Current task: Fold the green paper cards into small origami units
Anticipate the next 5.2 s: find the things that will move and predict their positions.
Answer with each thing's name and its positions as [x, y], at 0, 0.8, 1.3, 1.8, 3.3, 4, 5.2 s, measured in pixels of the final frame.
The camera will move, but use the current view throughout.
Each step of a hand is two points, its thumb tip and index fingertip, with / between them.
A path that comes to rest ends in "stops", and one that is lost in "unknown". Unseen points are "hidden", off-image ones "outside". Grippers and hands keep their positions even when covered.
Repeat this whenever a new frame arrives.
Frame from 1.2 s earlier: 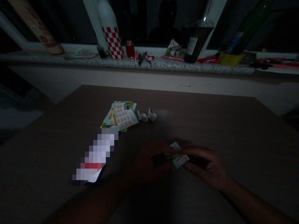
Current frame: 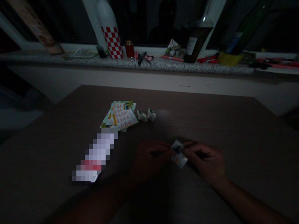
folded green calendar card: [179, 154] [179, 156] [176, 162] [178, 157] [179, 160] [187, 156] [179, 142]
left hand: [174, 153]/[175, 155] [175, 152]/[170, 155] [176, 151]/[176, 155] [174, 148]/[176, 153] [173, 152]/[172, 158] [174, 153]/[174, 160] [170, 145]/[169, 155]
right hand: [184, 151]/[184, 156] [182, 149]/[187, 157] [179, 155]/[185, 161] [174, 158]/[177, 164] [183, 152]/[184, 162] [181, 157]/[183, 169] [182, 153]/[182, 157]

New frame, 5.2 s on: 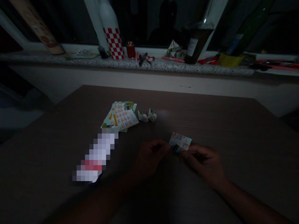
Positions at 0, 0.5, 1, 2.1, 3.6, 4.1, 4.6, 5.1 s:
folded green calendar card: [180, 143] [175, 146] [177, 147] [178, 152] [180, 158] [181, 159] [180, 160] [179, 157]
left hand: [171, 146]/[169, 155] [173, 151]/[172, 140] [174, 156]/[177, 152] [175, 154]/[173, 148] [177, 153]/[177, 161] [177, 154]/[176, 162] [177, 156]/[175, 162] [175, 153]/[174, 159]
right hand: [183, 154]/[182, 158] [184, 152]/[182, 150] [184, 155]/[181, 151] [180, 153]/[187, 161] [180, 161]/[184, 176] [185, 157]/[192, 176] [189, 154]/[194, 175] [186, 158]/[192, 174]

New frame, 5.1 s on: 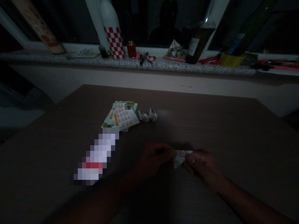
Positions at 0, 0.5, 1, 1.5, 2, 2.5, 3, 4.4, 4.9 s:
folded green calendar card: [180, 157] [183, 157] [183, 155] [179, 155] [180, 157] [181, 156] [184, 160] [184, 165] [185, 172]
left hand: [176, 153]/[175, 159] [178, 153]/[177, 160] [177, 152]/[175, 158] [176, 151]/[173, 156] [176, 152]/[173, 156] [174, 150]/[174, 159] [176, 154]/[175, 163] [181, 157]/[173, 171] [187, 164]/[189, 185]
right hand: [187, 158]/[193, 174] [181, 165]/[189, 178] [177, 167]/[184, 177] [177, 167]/[178, 173] [180, 163]/[176, 169] [180, 157]/[179, 159] [179, 160]/[181, 163] [180, 165]/[180, 174] [179, 169]/[187, 187]

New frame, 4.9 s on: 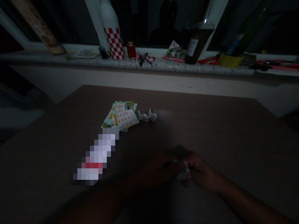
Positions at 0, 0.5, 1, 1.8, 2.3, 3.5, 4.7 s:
folded green calendar card: [184, 172] [179, 162] [180, 161] [179, 165] [178, 168] [179, 164] [179, 164]
left hand: [186, 164]/[188, 184] [177, 153]/[177, 174] [181, 159]/[188, 181] [181, 156]/[178, 176] [179, 155]/[177, 173] [179, 152]/[176, 172] [177, 158]/[176, 169]
right hand: [178, 169]/[186, 186] [181, 171]/[180, 178] [184, 159]/[182, 175] [179, 160]/[186, 178] [178, 162]/[186, 181] [183, 156]/[184, 176] [179, 158]/[179, 168]

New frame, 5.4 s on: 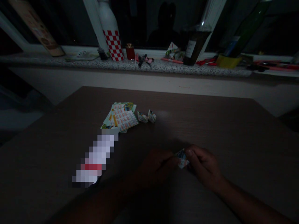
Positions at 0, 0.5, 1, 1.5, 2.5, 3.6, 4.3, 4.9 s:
folded green calendar card: [182, 159] [181, 156] [181, 170] [180, 179] [192, 164] [184, 166] [180, 160] [183, 166]
left hand: [179, 161]/[171, 172] [178, 158]/[173, 168] [178, 164]/[173, 172] [177, 169]/[170, 176] [185, 183]/[179, 187] [182, 164]/[179, 170] [180, 159]/[178, 168] [182, 164]/[179, 170]
right hand: [185, 153]/[186, 165] [184, 155]/[187, 171] [180, 160]/[183, 170] [180, 167]/[187, 178] [193, 144]/[192, 154] [184, 150]/[182, 154] [180, 159]/[186, 173] [184, 156]/[191, 171]

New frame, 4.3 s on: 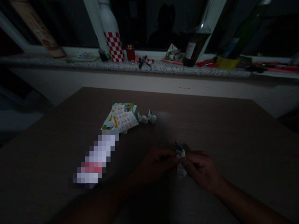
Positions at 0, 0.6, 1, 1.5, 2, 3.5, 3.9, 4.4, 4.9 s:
folded green calendar card: [181, 161] [183, 167] [182, 166] [173, 162] [177, 158] [178, 157] [177, 155] [176, 155] [171, 155]
left hand: [180, 159]/[178, 168] [182, 165]/[179, 171] [182, 163]/[178, 168] [172, 155]/[174, 161] [174, 160]/[175, 161] [175, 159]/[176, 159] [173, 158]/[174, 155] [169, 156]/[171, 156] [167, 154]/[168, 157]
right hand: [181, 160]/[186, 173] [184, 156]/[191, 171] [184, 154]/[190, 170] [181, 162]/[178, 160] [181, 161]/[178, 161] [179, 159]/[177, 158] [177, 158]/[177, 158] [177, 159]/[176, 159] [179, 157]/[172, 157]

